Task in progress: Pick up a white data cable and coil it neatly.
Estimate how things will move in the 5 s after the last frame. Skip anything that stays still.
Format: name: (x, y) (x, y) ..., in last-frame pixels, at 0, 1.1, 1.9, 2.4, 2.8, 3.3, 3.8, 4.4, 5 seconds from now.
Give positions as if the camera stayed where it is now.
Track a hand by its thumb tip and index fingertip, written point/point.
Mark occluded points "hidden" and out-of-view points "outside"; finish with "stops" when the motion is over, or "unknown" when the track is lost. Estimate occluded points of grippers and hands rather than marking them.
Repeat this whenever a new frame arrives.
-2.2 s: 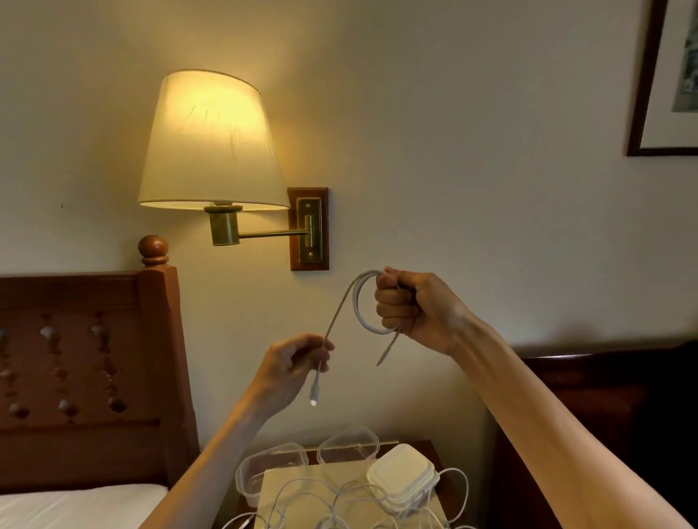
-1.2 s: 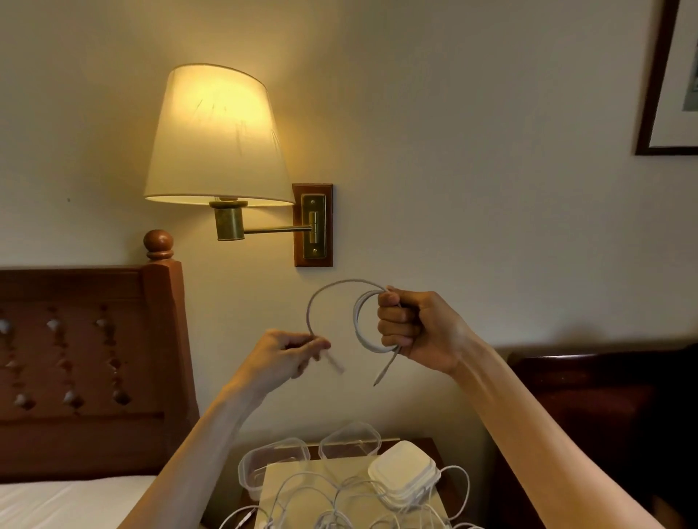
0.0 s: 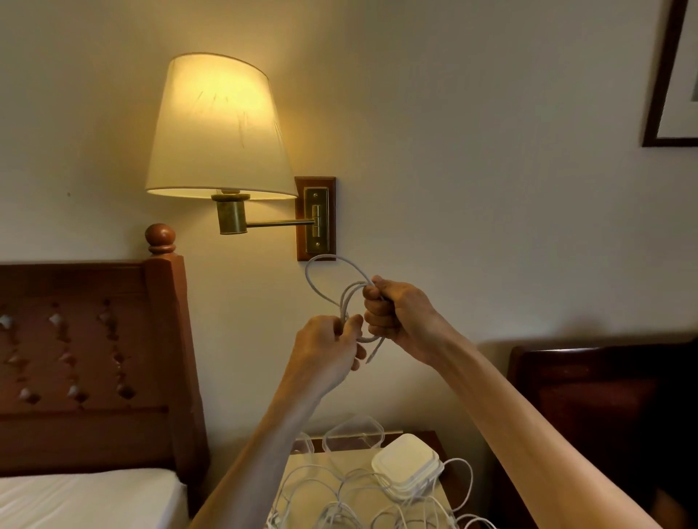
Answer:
white data cable: (349, 303) (361, 291) (351, 303) (356, 316) (354, 313) (356, 319) (358, 323) (364, 327) (369, 330)
left hand: (359, 314)/(364, 335) (304, 288)/(343, 329) (339, 263)/(356, 287) (345, 281)/(362, 298) (336, 281)/(350, 298) (332, 290)/(344, 305) (329, 295)/(340, 310) (340, 299)/(350, 317) (331, 299)/(362, 316)
right hand: (378, 279)/(373, 300) (382, 253)/(380, 273) (375, 290)/(368, 298) (383, 291)/(379, 295) (367, 314)/(370, 301) (372, 348)/(377, 307) (397, 337)/(393, 324) (391, 328)/(382, 330) (389, 317)/(375, 312)

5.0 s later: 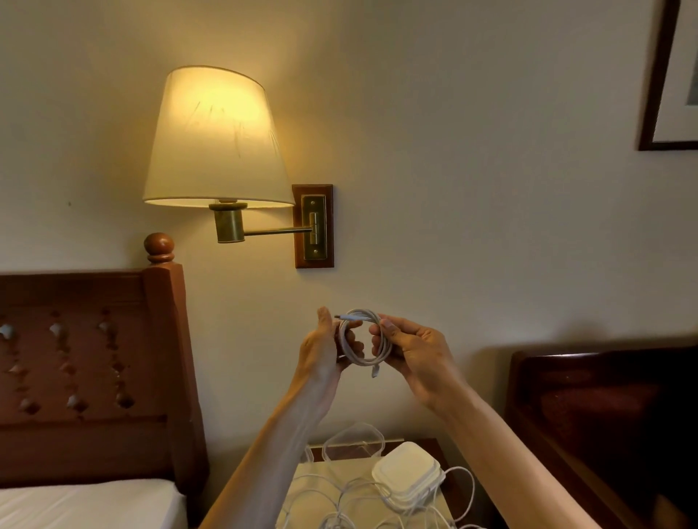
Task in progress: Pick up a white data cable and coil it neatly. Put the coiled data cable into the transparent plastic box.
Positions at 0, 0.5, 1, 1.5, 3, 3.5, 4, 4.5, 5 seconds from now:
white data cable: (364, 338) (367, 347) (386, 432) outside outside outside outside hidden hidden
white data cable: hidden hidden hidden outside (379, 505) (355, 476) (365, 451) (374, 381) (359, 321)
left hand: (326, 307)/(358, 323) (346, 318)/(340, 318) (341, 401)/(351, 397) outside (358, 499)/(359, 489) (347, 417)/(350, 428) (336, 418)/(348, 393) (343, 433)/(345, 450) (333, 336)/(343, 344)
right hand: (385, 324)/(371, 319) (387, 330)/(369, 326) (401, 418)/(387, 414) outside (432, 501)/(421, 496) (373, 446)/(356, 453) (384, 418)/(382, 447) (440, 336)/(421, 353) (402, 368)/(425, 350)

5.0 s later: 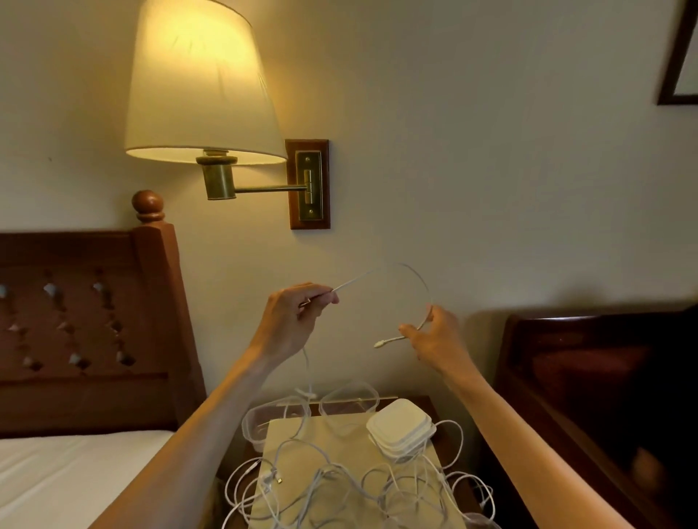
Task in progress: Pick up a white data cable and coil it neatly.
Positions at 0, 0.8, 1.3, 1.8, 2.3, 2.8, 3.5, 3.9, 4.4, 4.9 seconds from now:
white data cable: (354, 280) (373, 391) (355, 318) (300, 283) (334, 291) (360, 315) (354, 321) (347, 286) (342, 297) (377, 288)
left hand: (327, 294)/(337, 302) (360, 339)/(373, 368) (307, 334)/(311, 356) (209, 243)/(227, 248) (321, 286)/(330, 296) (317, 315)/(328, 286) (337, 333)/(324, 284) (320, 275)/(323, 291) (315, 289)/(317, 301) (336, 363)/(328, 387)
right hand: (396, 326)/(420, 310) (372, 315)/(363, 318) (400, 312)/(411, 331) (379, 337)/(374, 363) (340, 285)/(338, 306) (387, 291)/(385, 314) (394, 298)/(391, 326) (394, 294)/(393, 321) (388, 308)/(396, 321) (443, 231)/(438, 243)

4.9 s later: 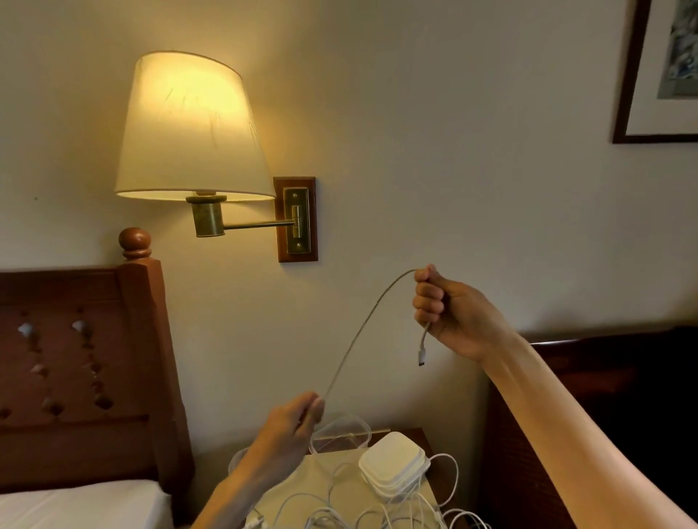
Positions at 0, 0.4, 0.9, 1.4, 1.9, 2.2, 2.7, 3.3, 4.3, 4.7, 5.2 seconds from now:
white data cable: (365, 322) (373, 351) (353, 341) (387, 291) (378, 332) (364, 352) (376, 315) (384, 321) (355, 342) (343, 335) (343, 341)
left hand: (326, 400)/(318, 426) (370, 347)/(363, 375) (342, 301)/(340, 324) (328, 363)/(326, 387) (364, 323)/(362, 332) (352, 319)/(339, 331) (335, 389)/(339, 404) (367, 356)/(373, 359) (337, 307)/(347, 338) (325, 298)/(331, 332) (327, 310)/(338, 334)
right hand: (426, 266)/(422, 279) (367, 317)/(352, 347) (370, 304)/(369, 321) (405, 259)/(406, 269) (368, 300)/(354, 331) (365, 317)/(362, 345) (394, 280)/(396, 291) (377, 282)/(368, 309) (355, 300)/(354, 330) (361, 308)/(344, 322) (371, 312)/(361, 322)

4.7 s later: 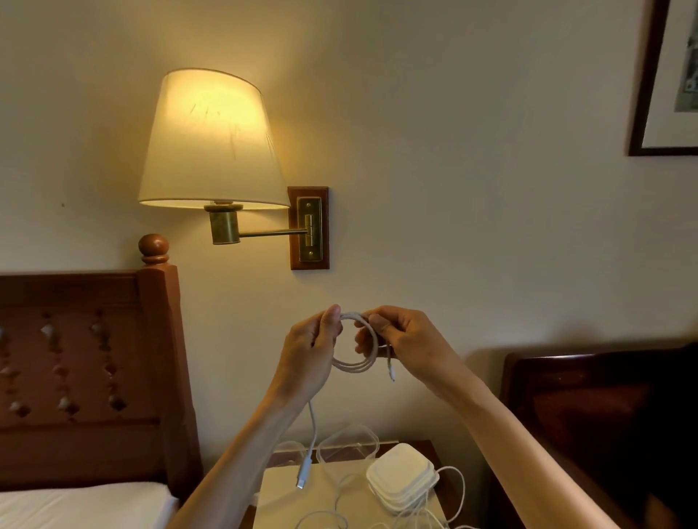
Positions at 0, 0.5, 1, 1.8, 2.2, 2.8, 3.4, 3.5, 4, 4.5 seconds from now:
white data cable: (354, 344) (355, 350) (352, 346) (360, 356) (375, 337) (353, 350) (357, 329) (356, 327) (357, 320) (346, 346)
left hand: (338, 307)/(343, 341) (339, 319)/(350, 343) (331, 311)/(339, 345) (340, 314)/(339, 352) (330, 369)/(342, 387) (341, 347)/(355, 351) (357, 360)/(369, 389) (367, 373)/(370, 409) (305, 342)/(364, 391) (331, 305)/(342, 325)
right hand: (373, 317)/(356, 331) (383, 322)/(373, 331) (365, 338)/(367, 333) (385, 334)/(359, 352) (402, 319)/(387, 330) (380, 334)/(369, 346) (382, 310)/(370, 319) (378, 304)/(367, 313) (374, 294)/(361, 306) (372, 324)/(364, 301)

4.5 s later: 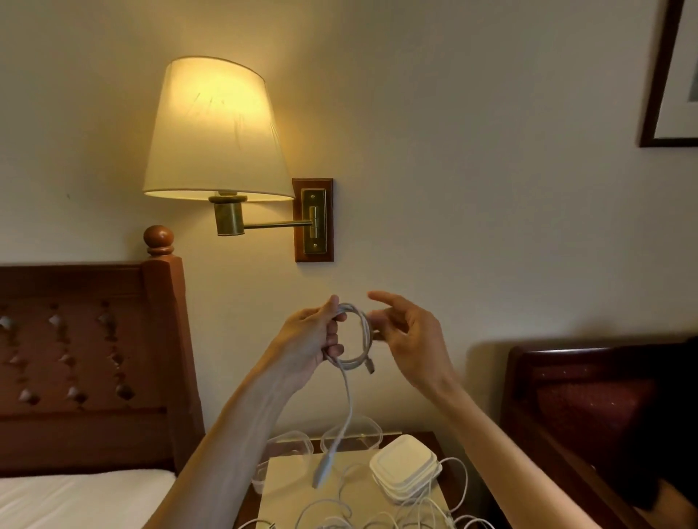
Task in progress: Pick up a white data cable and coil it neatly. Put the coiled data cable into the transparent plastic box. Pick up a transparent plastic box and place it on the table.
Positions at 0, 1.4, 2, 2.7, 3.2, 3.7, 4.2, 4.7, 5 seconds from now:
white data cable: (351, 337) (362, 348) (410, 518) outside outside outside stops
transparent plastic box: (351, 441) (351, 441) (351, 441) (351, 441) (351, 441) (351, 441) (351, 441) (353, 435) (354, 401)
left hand: (336, 296)/(348, 316) (339, 316)/(355, 333) outside outside outside outside (340, 463)/(343, 468) (330, 441)/(326, 438) (333, 408)/(326, 397)
right hand: (377, 315)/(369, 292) (386, 326)/(361, 329) (410, 516)/(407, 497) outside outside outside (369, 464)/(363, 467) (371, 441)/(371, 440) (371, 411)/(378, 402)

